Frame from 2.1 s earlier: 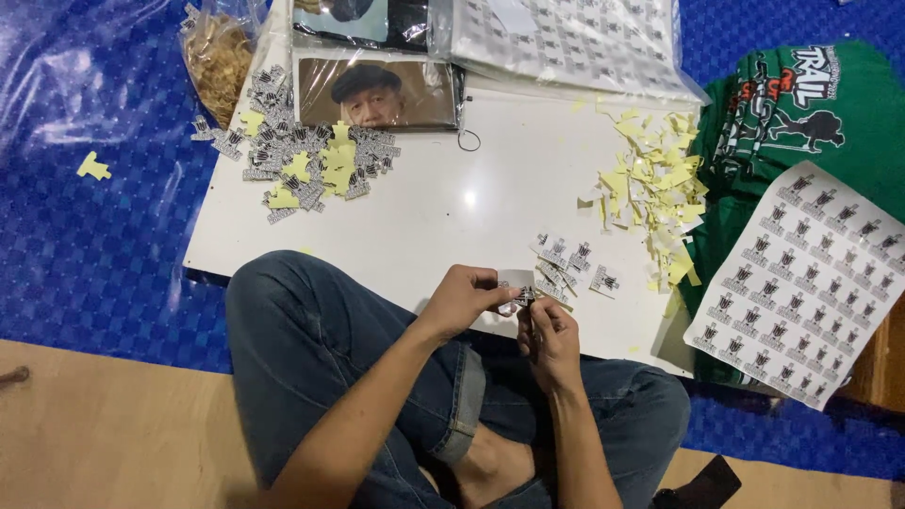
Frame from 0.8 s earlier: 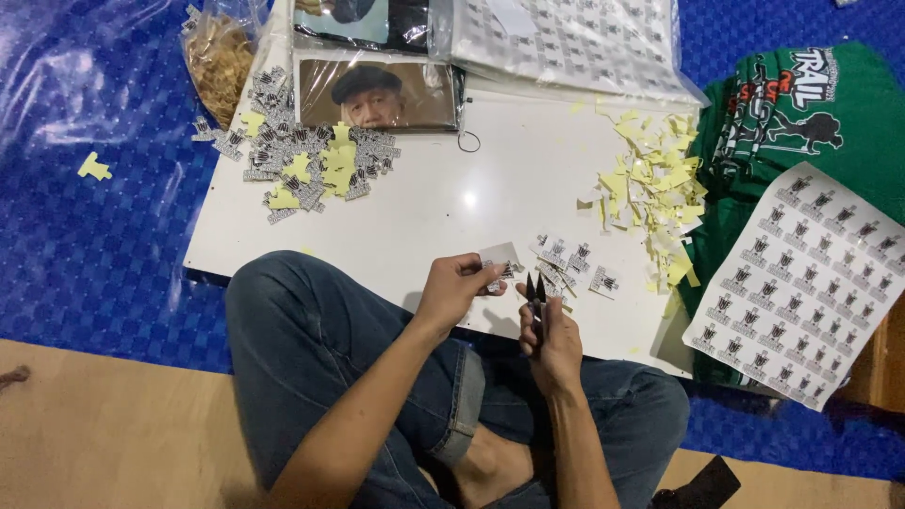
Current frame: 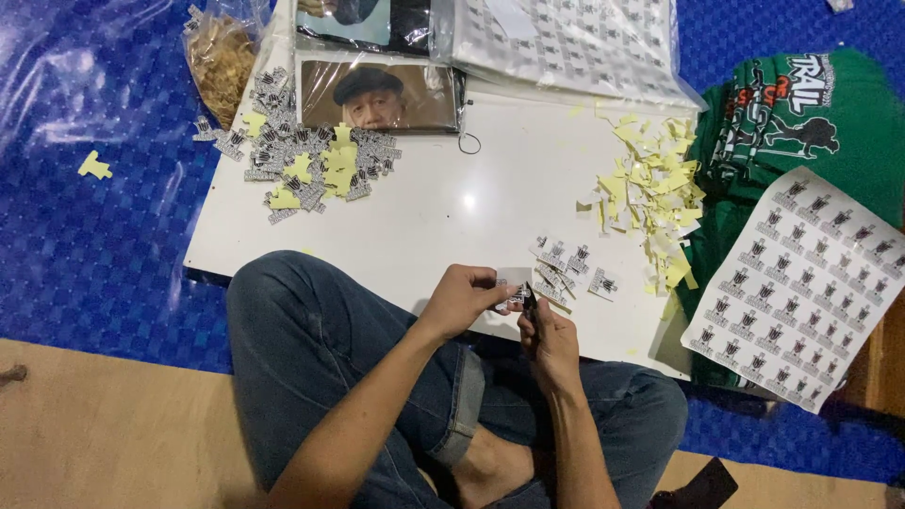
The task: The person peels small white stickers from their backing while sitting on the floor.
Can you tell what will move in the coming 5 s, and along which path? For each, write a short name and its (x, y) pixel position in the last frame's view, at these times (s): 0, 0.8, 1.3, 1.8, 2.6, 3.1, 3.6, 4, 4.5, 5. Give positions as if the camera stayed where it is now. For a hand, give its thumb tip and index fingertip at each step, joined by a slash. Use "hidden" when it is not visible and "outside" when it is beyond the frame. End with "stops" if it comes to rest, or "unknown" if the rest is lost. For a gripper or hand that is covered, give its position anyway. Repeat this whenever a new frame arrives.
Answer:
left hand: (509, 290)/(498, 298) (515, 294)/(514, 287) (513, 291)/(516, 286) (512, 293)/(515, 287) (510, 285)/(511, 281) (513, 290)/(510, 288) (515, 288)/(506, 297) (515, 286)/(505, 296) (516, 289)/(504, 299) (509, 280)/(509, 271)

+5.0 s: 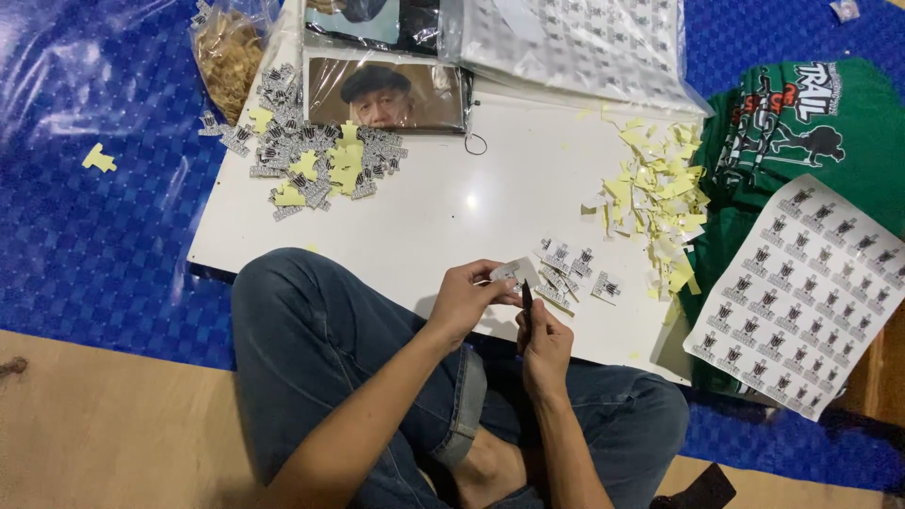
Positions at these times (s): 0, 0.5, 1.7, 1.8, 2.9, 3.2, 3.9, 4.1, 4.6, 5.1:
right hand: (539, 298)/(513, 308) (535, 298)/(510, 303) (533, 303)/(511, 309) (533, 302)/(510, 309) (535, 304)/(511, 318) (536, 301)/(512, 322) (536, 301)/(515, 326) (535, 303)/(511, 324) stops

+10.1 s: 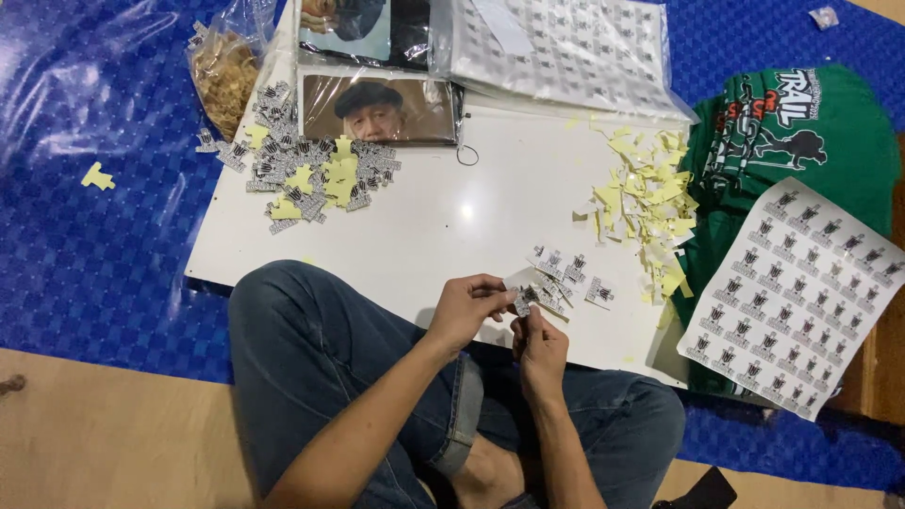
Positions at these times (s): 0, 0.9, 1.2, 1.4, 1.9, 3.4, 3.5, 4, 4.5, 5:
right hand: (533, 306)/(514, 335) (530, 310)/(512, 319) (528, 312)/(510, 317) (529, 309)/(511, 316) (529, 306)/(509, 322) (533, 306)/(508, 313) stops

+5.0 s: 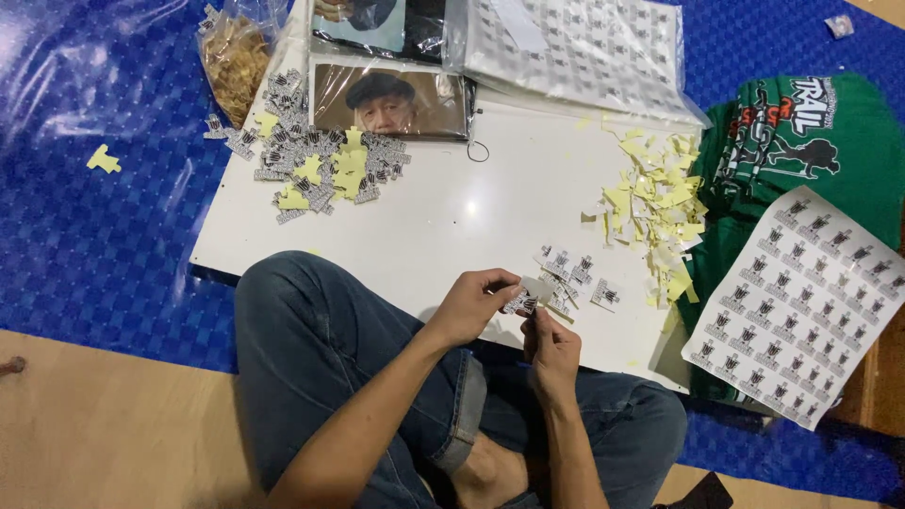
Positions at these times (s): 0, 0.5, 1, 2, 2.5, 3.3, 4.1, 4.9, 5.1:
small white printed sticker: (525, 298) (530, 301) (525, 304) (525, 302) (522, 301) (518, 303) (512, 296) stops
right hand: (541, 309)/(520, 314) (545, 312)/(526, 332) (543, 308)/(527, 336) (541, 307)/(519, 321) (540, 305)/(520, 319) (539, 311)/(520, 328) (541, 305)/(519, 315) stops

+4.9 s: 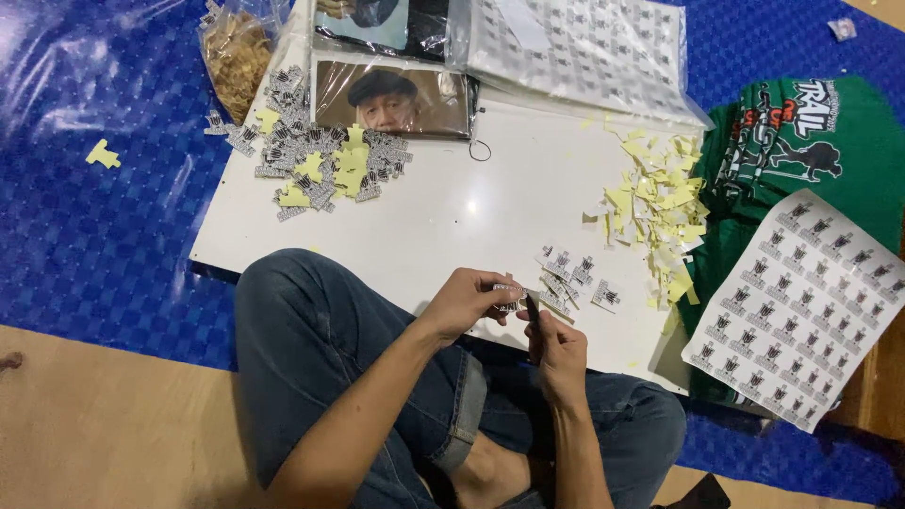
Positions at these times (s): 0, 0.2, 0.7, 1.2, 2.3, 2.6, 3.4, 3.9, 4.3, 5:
black thread snips: (533, 312) (533, 313) (531, 311) (532, 312) (507, 312) (484, 302) (591, 270) (623, 271) (562, 261) (568, 274)
small white printed sticker: (506, 297) (507, 297) (519, 305) (522, 305) (484, 248) (476, 226) (460, 194) (384, 160) (399, 148) (399, 148)
yellow-backed paper offcut: hidden hidden hidden hidden (495, 302) (485, 311) (565, 285) hidden hidden hidden
small white printed sticker: hidden hidden hidden hidden hidden hidden hidden hidden (547, 248) (505, 242)
left hand: (519, 292)/(524, 288) (521, 292)/(525, 289) (520, 292)/(523, 287) (522, 294)/(524, 288) (483, 249)/(480, 245) (465, 229)/(463, 228) (442, 192)/(438, 187) (379, 175)/(367, 173) (369, 179)/(321, 172) (511, 230)/(515, 222)
right hand: (545, 311)/(522, 316) (545, 311)/(523, 316) (542, 310)/(524, 327) (544, 310)/(528, 334) (482, 315)/(511, 307) (484, 312)/(486, 298) (576, 277)/(576, 294) (606, 267)/(595, 286) (547, 263)/(560, 248) (544, 276)/(551, 273)

